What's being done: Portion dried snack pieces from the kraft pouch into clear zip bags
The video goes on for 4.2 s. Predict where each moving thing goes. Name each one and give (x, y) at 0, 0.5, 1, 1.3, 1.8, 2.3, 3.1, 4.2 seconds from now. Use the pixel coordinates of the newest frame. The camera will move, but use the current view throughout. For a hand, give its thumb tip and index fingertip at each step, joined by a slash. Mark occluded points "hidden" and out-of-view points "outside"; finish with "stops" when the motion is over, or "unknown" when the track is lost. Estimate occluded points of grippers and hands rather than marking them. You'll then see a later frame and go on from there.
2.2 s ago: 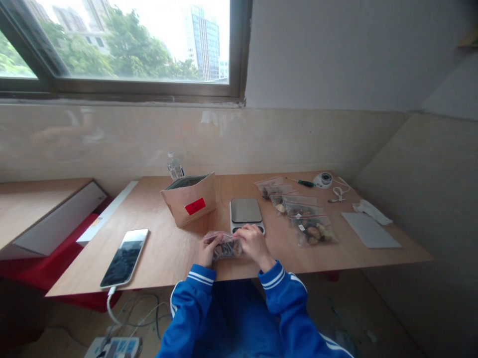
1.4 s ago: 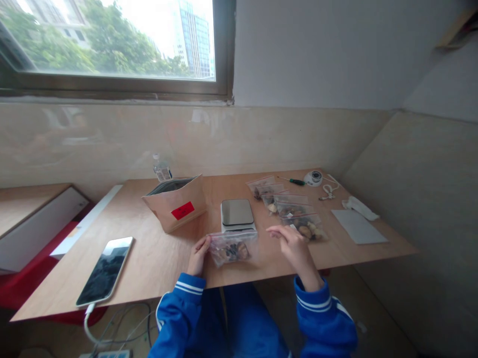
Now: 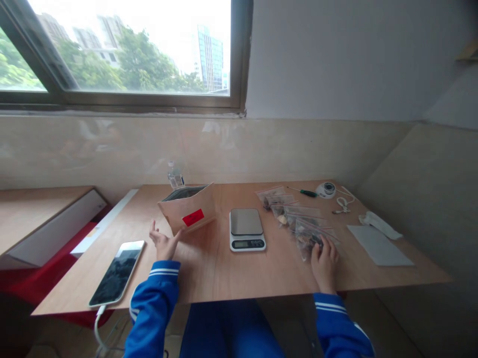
clear zip bag: (314, 242) (313, 244) (314, 243) (312, 242) (311, 244) (313, 245) (215, 249) (245, 246)
kraft pouch with red label: (189, 210) (209, 206) (212, 209) stops
left hand: (185, 229)/(156, 221) (204, 229)/(198, 218) (201, 234)/(190, 225) (200, 240)/(191, 230) (199, 240)/(193, 231) (202, 257)/(206, 254) (216, 253)/(219, 257) (218, 251)/(223, 256)
right hand: (316, 245)/(319, 236) (316, 246)/(319, 237) (330, 238)/(336, 228) (327, 241)/(328, 233) (328, 246)/(326, 233) (309, 245)/(306, 243) (217, 260)/(218, 259) (265, 243)/(265, 245)

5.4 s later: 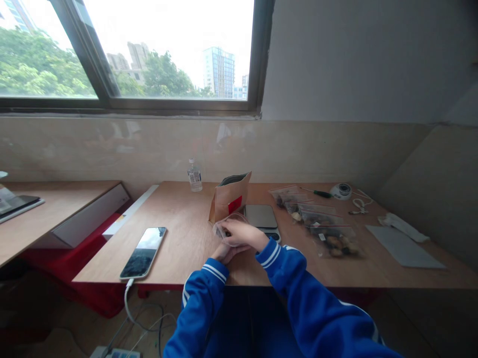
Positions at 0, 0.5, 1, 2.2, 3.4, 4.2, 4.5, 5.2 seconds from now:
clear zip bag: (227, 231) (225, 230) (226, 231) (222, 227) (223, 219) stops
handful of dried snack pieces: hidden hidden hidden (229, 221) (235, 212) (231, 174) (232, 176) (233, 178)
right hand: (227, 240)/(215, 229) (217, 244)/(211, 234) (215, 237)/(214, 236) (230, 226)/(221, 227) (237, 215)/(230, 212) (228, 177)/(220, 172) (228, 180)/(220, 175) (233, 180)/(225, 181)

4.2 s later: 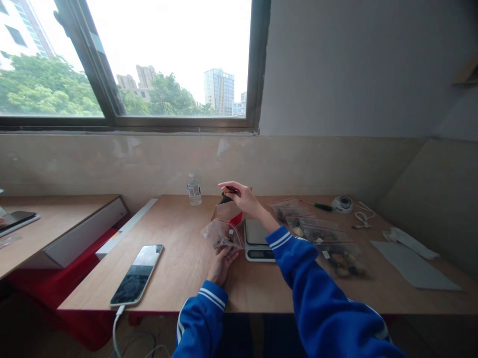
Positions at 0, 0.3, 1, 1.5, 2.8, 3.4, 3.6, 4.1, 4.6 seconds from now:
left hand: (231, 246)/(229, 242) (231, 246)/(229, 242) (231, 245)/(229, 242) (232, 245)/(230, 241) (222, 242)/(231, 236) stops
right hand: (228, 193)/(219, 187) (227, 196)/(220, 191) (232, 196)/(224, 197) (237, 208)/(228, 209) (225, 247)/(218, 235) (228, 243)/(222, 245) (226, 241)/(222, 242) (225, 240)/(219, 242) (227, 244)/(222, 244)

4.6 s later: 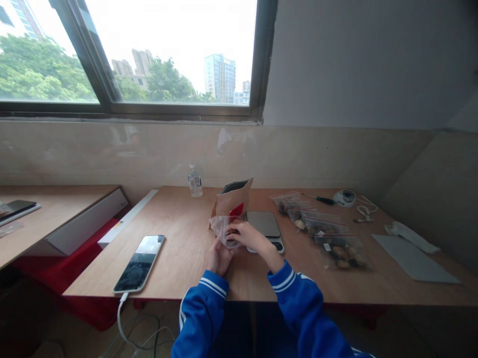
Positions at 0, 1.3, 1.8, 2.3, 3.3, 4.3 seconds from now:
clear zip bag: (225, 230) (228, 231) (228, 231) (228, 231) (232, 237) (233, 240)
handful of dried snack pieces: (232, 234) (234, 190) hidden hidden hidden hidden
left hand: (222, 235)/(229, 228) (221, 233)/(228, 225) (222, 234)/(228, 224) (222, 233)/(228, 224) (226, 236)/(230, 226) (226, 232)/(239, 233)
right hand: (228, 235)/(223, 236) (232, 189)/(224, 191) (228, 191)/(226, 193) (231, 190)/(224, 188) (236, 242)/(230, 246) (234, 258)/(224, 256)

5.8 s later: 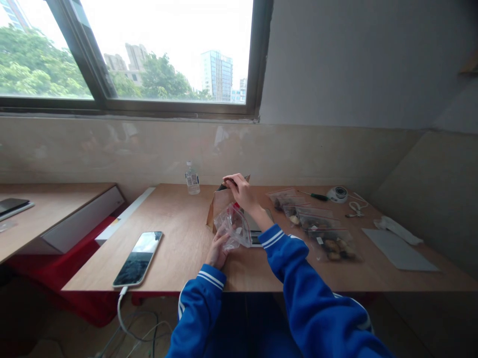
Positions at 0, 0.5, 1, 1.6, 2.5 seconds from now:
clear zip bag: (233, 227) (232, 229) (232, 228) (244, 225) (248, 246)
left hand: (230, 233)/(228, 221) (229, 233)/(228, 222) (229, 233)/(228, 222) (228, 233)/(232, 225) (241, 243)/(241, 245)
right hand: (228, 179)/(223, 180) (228, 180)/(225, 184) (239, 181)/(236, 181) (252, 216)/(250, 219) (254, 248)/(257, 239)

